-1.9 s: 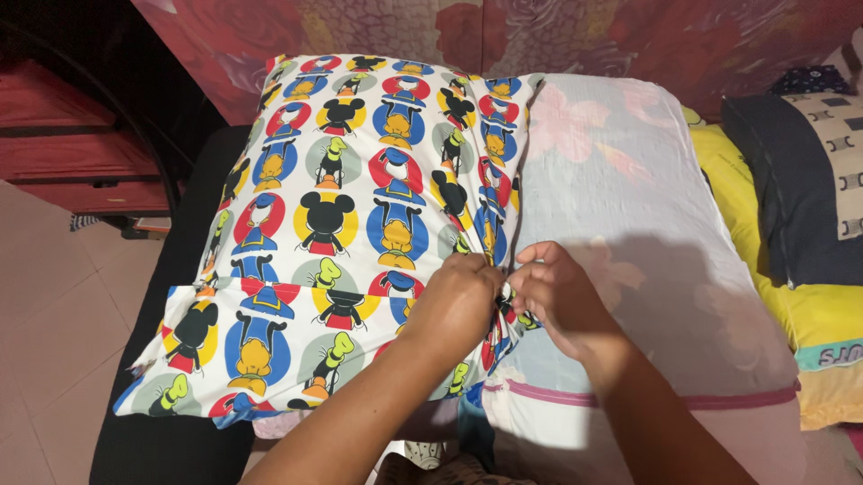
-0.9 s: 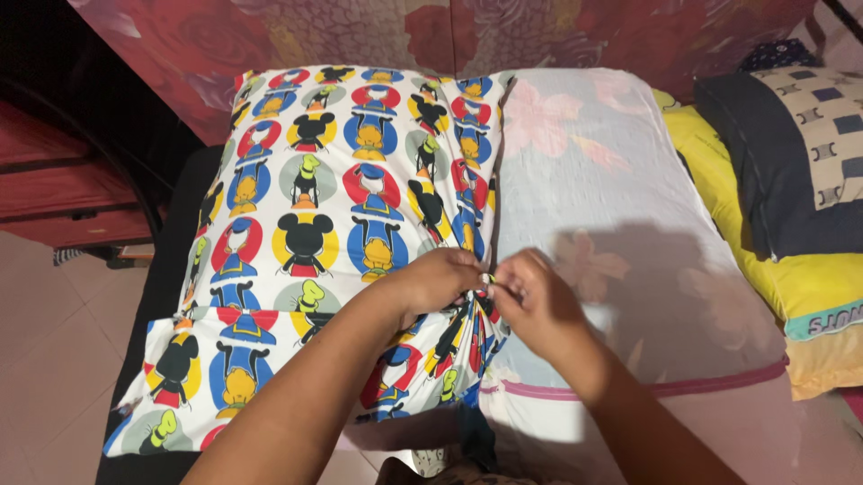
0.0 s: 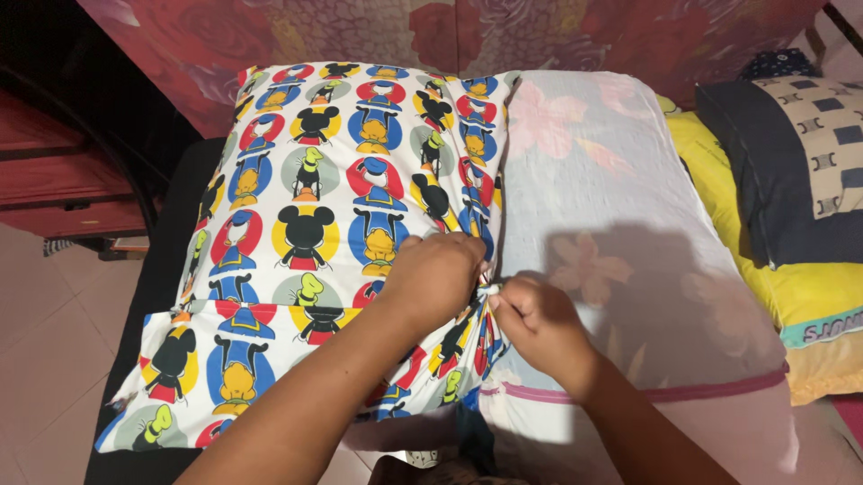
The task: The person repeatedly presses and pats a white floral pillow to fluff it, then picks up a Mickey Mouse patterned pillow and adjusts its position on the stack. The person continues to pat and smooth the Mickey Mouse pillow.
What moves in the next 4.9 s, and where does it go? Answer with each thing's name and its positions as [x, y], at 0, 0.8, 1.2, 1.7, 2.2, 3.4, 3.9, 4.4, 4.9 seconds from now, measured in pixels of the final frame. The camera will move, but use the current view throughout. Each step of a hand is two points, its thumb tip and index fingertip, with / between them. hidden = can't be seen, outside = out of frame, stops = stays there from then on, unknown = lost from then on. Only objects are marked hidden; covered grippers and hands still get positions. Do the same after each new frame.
Mickey Mouse patterned pillow: [340, 238] [335, 246] [348, 238] [342, 244] [355, 249] [344, 238] stops
left hand: [476, 268]/[472, 269] [490, 272]/[467, 277] [489, 274]/[473, 280] [500, 267]/[477, 280] [490, 246]/[483, 264] [470, 299]/[475, 292] [470, 302]/[476, 288] [470, 300]/[466, 291] [475, 300]/[467, 298]
right hand: [492, 301]/[511, 313] [483, 314]/[496, 324] [492, 327]/[512, 337] [482, 308]/[480, 298] [483, 319]/[482, 316] [495, 301]/[494, 294] [490, 307]/[490, 301] [485, 331]/[494, 328] [507, 302]/[515, 304]

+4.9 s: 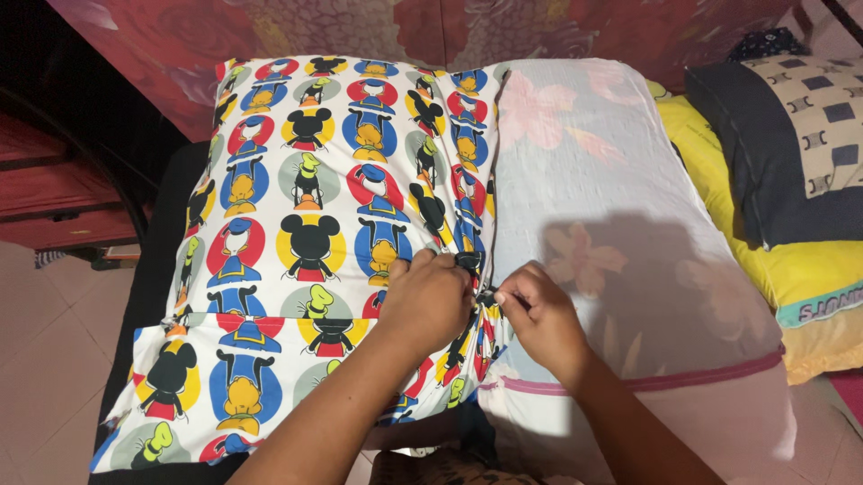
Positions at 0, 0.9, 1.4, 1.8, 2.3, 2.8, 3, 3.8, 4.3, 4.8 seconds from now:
Mickey Mouse patterned pillow: [334, 244] [334, 239] [339, 238] [328, 241] [328, 241] [354, 241] [356, 229] [377, 265] [377, 268] [391, 265]
left hand: [467, 297]/[459, 295] [489, 260]/[473, 255] [473, 234]/[470, 242] [441, 220]/[432, 212] [341, 293]/[299, 249] [222, 214]/[244, 234] [237, 193]/[258, 204] [232, 140]/[256, 156] [235, 176]/[229, 181] [216, 100]/[210, 120]
right hand: [500, 298]/[508, 299] [469, 297]/[473, 287] [474, 298]/[471, 290] [511, 298]/[507, 268] [475, 313]/[472, 266] [475, 171]/[455, 182] [459, 158]/[456, 149] [490, 145]/[481, 166] [468, 135]/[477, 129] [478, 72]/[487, 93]

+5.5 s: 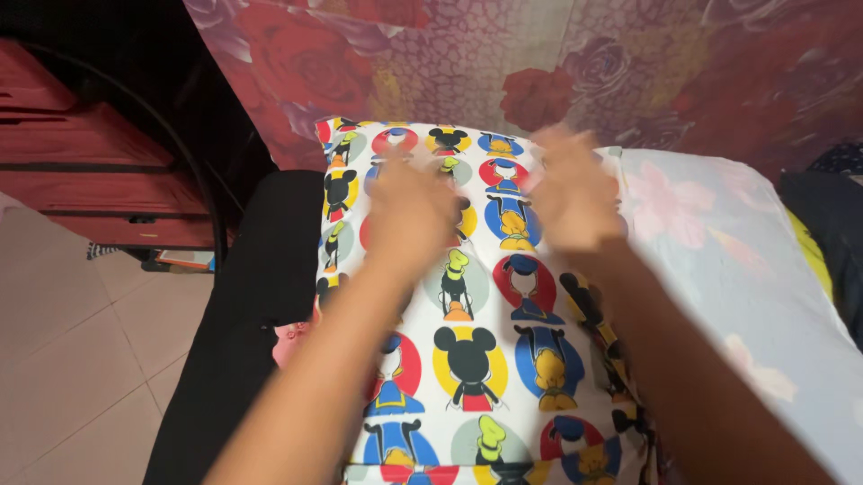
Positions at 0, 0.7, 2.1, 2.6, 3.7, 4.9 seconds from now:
Mickey Mouse patterned pillow: [479, 321] [479, 321] [473, 305] [474, 321] [475, 341] [469, 341]
left hand: [444, 198]/[423, 170] [412, 302]/[393, 257] [309, 424]/[308, 430] [318, 484]/[336, 477] [344, 468]/[344, 466] [413, 348]/[396, 303]
right hand: [543, 187]/[545, 153] [454, 306]/[462, 258] [450, 307]/[453, 268] [446, 302]/[456, 265] [449, 314]/[466, 275] [561, 362]/[571, 317]

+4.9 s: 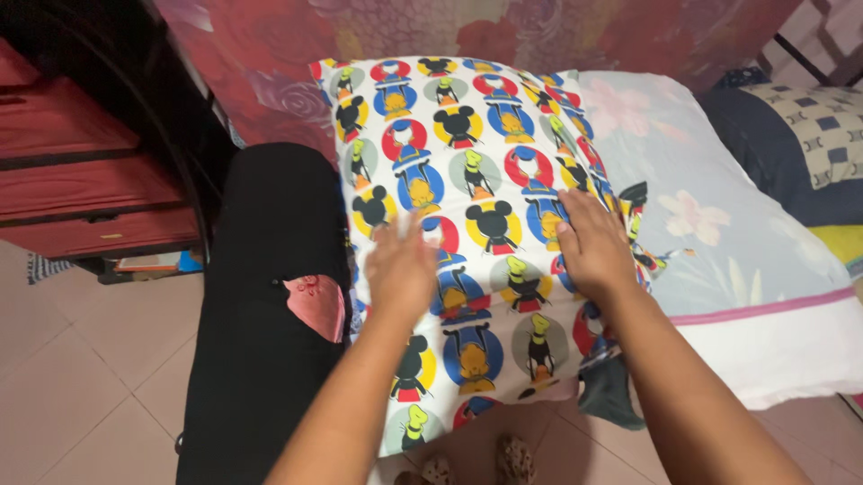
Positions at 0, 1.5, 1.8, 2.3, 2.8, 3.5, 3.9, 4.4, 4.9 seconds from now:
Mickey Mouse patterned pillow: [479, 236] [684, 162] [683, 132] [608, 108] [478, 235] [468, 211] [474, 234] [478, 232] [478, 227]
left hand: [432, 249]/[410, 217] [606, 43]/[618, 26] [509, 157]/[518, 167] [403, 102]/[449, 104] [349, 117]/[317, 101] [339, 64]/[324, 61] [381, 143]/[340, 148] [370, 187]/[335, 173] [366, 270]/[369, 296]
right hand: [560, 226]/[562, 192] [689, 17]/[718, 26] outside [580, 91]/[575, 85] [573, 171]/[564, 162] [585, 120]/[579, 124] [556, 145]/[549, 164] [577, 170]/[583, 162] [603, 199]/[607, 215]

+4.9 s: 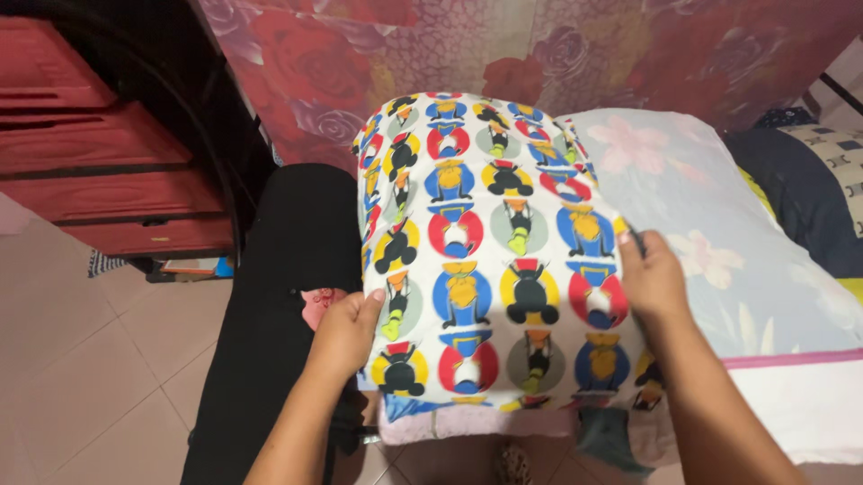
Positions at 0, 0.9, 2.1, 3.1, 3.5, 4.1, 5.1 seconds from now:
Mickey Mouse patterned pillow: [496, 256] [495, 260] [473, 257] [500, 230] [504, 239] [494, 228] [489, 247]
left hand: [383, 292]/[385, 316] [389, 339]/[382, 338] [503, 200]/[483, 161] [392, 144]/[375, 140] [387, 106]/[383, 115] [392, 151]/[377, 170] [398, 212]/[388, 225]
right hand: [625, 237]/[629, 253] [639, 321]/[637, 339] [554, 132]/[566, 132] [457, 153]/[455, 126] [463, 155]/[463, 124] [467, 158]/[477, 122] [463, 240]/[469, 205]

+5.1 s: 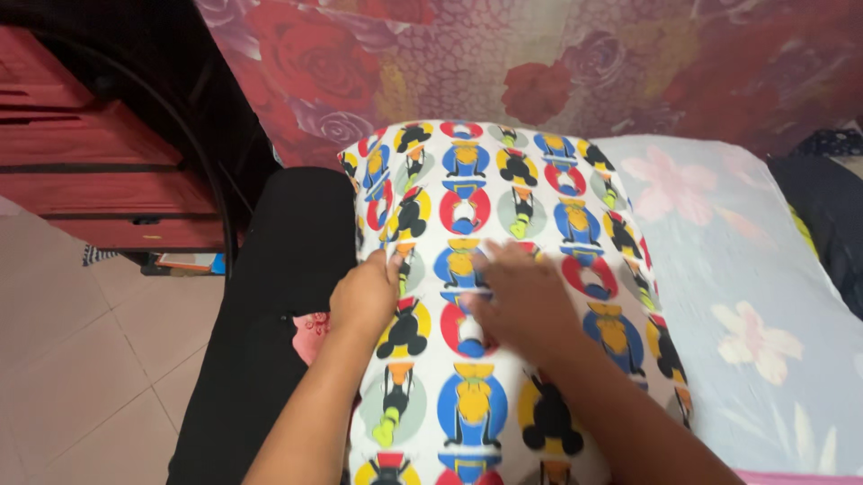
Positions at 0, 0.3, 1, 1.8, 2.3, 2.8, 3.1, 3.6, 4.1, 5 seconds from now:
Mickey Mouse patterned pillow: [502, 303] [513, 317] [505, 313] [496, 279] [484, 292] [487, 269] [485, 290] [497, 289] [500, 310] [500, 310]
left hand: [400, 259]/[388, 270] [393, 275]/[369, 279] [412, 287]/[406, 281] [390, 139]/[401, 166] [375, 172]/[369, 188] [376, 120]/[384, 143] [363, 156]/[375, 175] [391, 208]/[389, 215] [416, 224]/[387, 183] [513, 341]/[498, 286]
right hand: [473, 299]/[481, 256] [618, 299]/[624, 287] [611, 277]/[593, 297] [594, 160]/[572, 182] [575, 188]/[570, 207] [580, 145]/[577, 167] [577, 186]/[576, 193] [611, 217]/[593, 231] [587, 212]/[602, 196] [545, 324]/[545, 293]

